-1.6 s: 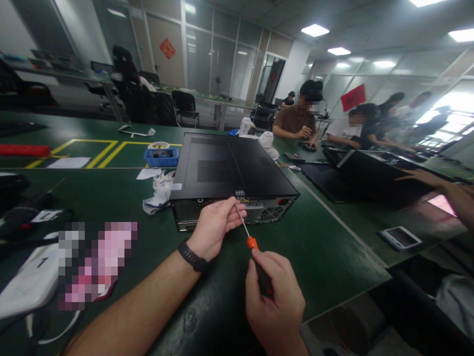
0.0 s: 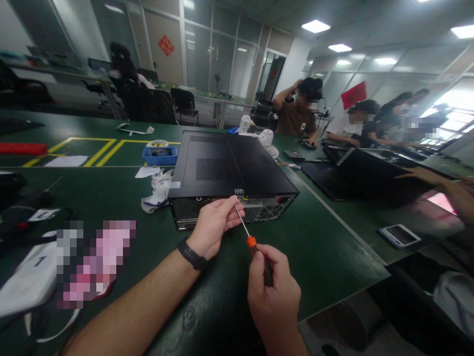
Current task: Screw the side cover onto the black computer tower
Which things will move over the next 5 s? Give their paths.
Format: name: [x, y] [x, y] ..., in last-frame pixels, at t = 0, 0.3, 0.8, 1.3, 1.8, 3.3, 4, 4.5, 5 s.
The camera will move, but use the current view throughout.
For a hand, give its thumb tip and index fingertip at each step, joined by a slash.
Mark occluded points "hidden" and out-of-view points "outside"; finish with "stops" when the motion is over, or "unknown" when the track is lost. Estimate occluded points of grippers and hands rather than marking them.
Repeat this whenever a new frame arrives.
orange and black screwdriver: [252, 242] [253, 242] [253, 247] [264, 257] [265, 277] [257, 290] stops
black computer tower: [231, 177] [231, 177] [231, 177] [231, 177] [231, 177] [231, 177] [236, 178] [232, 179] [225, 185]
left hand: [236, 197]/[240, 201] [234, 196]/[241, 200] [237, 197]/[242, 202] [248, 212]/[251, 216] [233, 265]/[238, 269] [181, 251]/[166, 243] [200, 184]/[177, 169] [185, 183]/[183, 177] unknown
right hand: [260, 254]/[258, 247] [262, 254]/[261, 247] [256, 260]/[258, 254] [267, 268]/[266, 257] [275, 281]/[268, 275] [267, 287]/[266, 268] [281, 191]/[295, 175] [284, 182]/[285, 183] [292, 193]/[284, 194]

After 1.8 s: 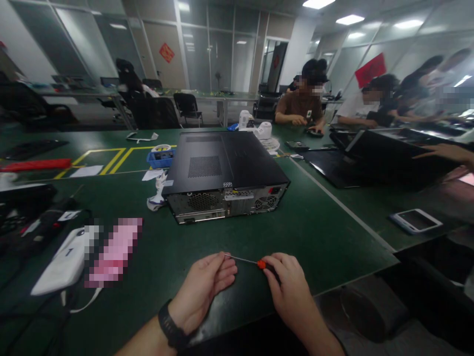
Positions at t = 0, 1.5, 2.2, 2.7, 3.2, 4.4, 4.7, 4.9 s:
orange and black screwdriver: [261, 264] [252, 276] stops
black computer tower: [224, 175] [224, 175] [228, 173] [226, 174] [220, 180] [296, 183] [306, 179] [307, 180]
black vented side cover: [224, 160] [224, 160] [227, 160] [225, 159] [220, 165] [298, 166] [308, 164] [308, 164]
left hand: [227, 253]/[231, 256] [175, 240]/[165, 234] [190, 180]/[171, 168] [179, 181]/[179, 176] unknown
right hand: [269, 267]/[262, 262] [260, 273]/[260, 256] [270, 181]/[286, 164] [276, 173]/[279, 174] [282, 182]/[278, 184] [361, 189]/[365, 189] [368, 187]/[374, 186] [369, 183]/[376, 179]

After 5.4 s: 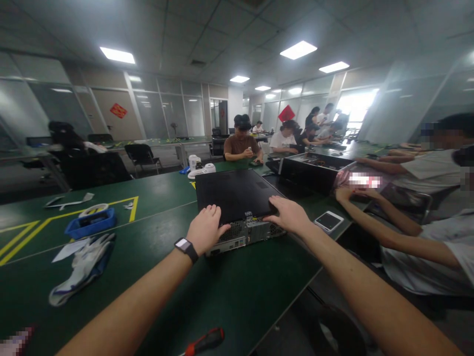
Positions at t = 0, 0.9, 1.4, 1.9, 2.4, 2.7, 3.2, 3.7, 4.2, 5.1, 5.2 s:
black computer tower: [240, 209] [239, 209] [241, 209] [241, 208] [239, 209] [234, 218] [231, 225] [199, 232] [159, 243] [146, 251] [141, 251]
black vented side cover: [238, 195] [238, 196] [239, 196] [238, 195] [237, 197] [231, 206] [227, 213] [195, 219] [154, 231] [139, 237] [139, 236]
left hand: [228, 224]/[220, 209] [226, 225]/[222, 216] [226, 225]/[222, 213] [225, 225]/[221, 215] [219, 227]/[219, 218] [205, 239]/[207, 228] [197, 251]/[197, 237] [159, 268]/[162, 252] [91, 308]/[101, 282] [55, 326]/[50, 300] [49, 327]/[42, 298]
right hand: [264, 218]/[268, 200] [272, 214]/[271, 203] [272, 214]/[271, 202] [271, 215]/[271, 204] [270, 217]/[270, 207] [265, 232]/[266, 221] [286, 223]/[285, 231] unknown

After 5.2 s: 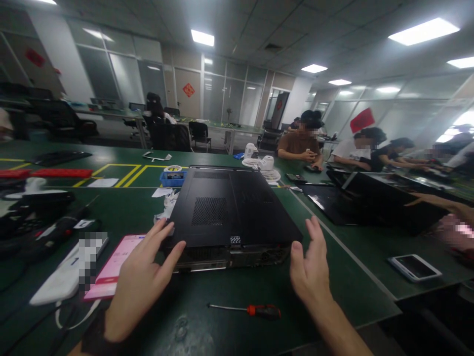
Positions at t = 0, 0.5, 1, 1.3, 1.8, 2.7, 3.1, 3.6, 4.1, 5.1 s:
left hand: [181, 245]/[173, 223] [183, 234]/[172, 218] [182, 234]/[169, 218] [182, 234]/[170, 217] [182, 233]/[171, 217] [203, 242]/[198, 222] [203, 243]/[198, 224] [201, 242]/[198, 227] [199, 244]/[197, 230] [199, 240]/[195, 223]
right hand: [294, 242]/[306, 219] [258, 226]/[261, 213] [260, 222]/[259, 212] [258, 227]/[261, 212] [249, 224]/[250, 212] [252, 239]/[252, 216] [252, 239]/[252, 220] [253, 239]/[252, 221] [260, 239]/[254, 224] [241, 225]/[246, 211]

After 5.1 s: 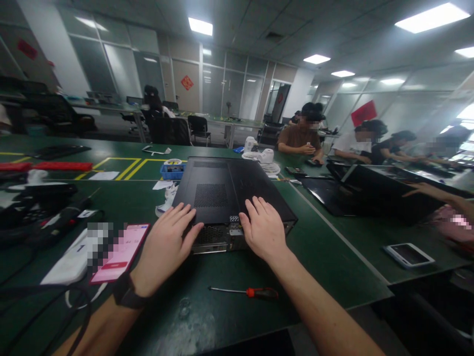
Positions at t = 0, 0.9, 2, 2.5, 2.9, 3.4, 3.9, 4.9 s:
black computer tower: [232, 203] [230, 203] [229, 204] [229, 204] [227, 201] stops
black vented side cover: [231, 189] [229, 190] [229, 190] [228, 190] [226, 187] stops
left hand: [200, 227]/[195, 212] [201, 225]/[195, 209] [202, 224]/[195, 209] [202, 225]/[196, 210] [198, 220]/[192, 205] [194, 217]/[189, 203] [196, 217]/[189, 203] [199, 214]/[192, 201]
right hand: [240, 213]/[245, 200] [271, 211]/[281, 202] [271, 210]/[280, 202] [271, 210]/[280, 202] [267, 206]/[276, 199] [263, 208]/[273, 200] stops

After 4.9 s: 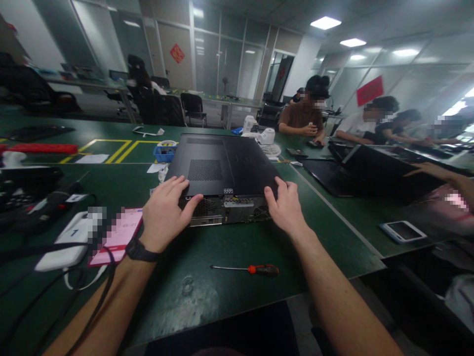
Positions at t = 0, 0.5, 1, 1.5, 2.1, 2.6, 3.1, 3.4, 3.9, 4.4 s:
orange and black screwdriver: [250, 269] [250, 269] [250, 268] [251, 268] [251, 265] [242, 254] [232, 246] [231, 244] [263, 242] [253, 233]
right hand: [266, 187]/[276, 178] [272, 203]/[289, 186] [255, 277]/[251, 265] [256, 272]/[252, 268] [255, 269]/[251, 268] [243, 260]/[240, 259] [230, 250]/[229, 257] [229, 248]/[230, 254] [260, 245]/[262, 243] [254, 234]/[251, 226]

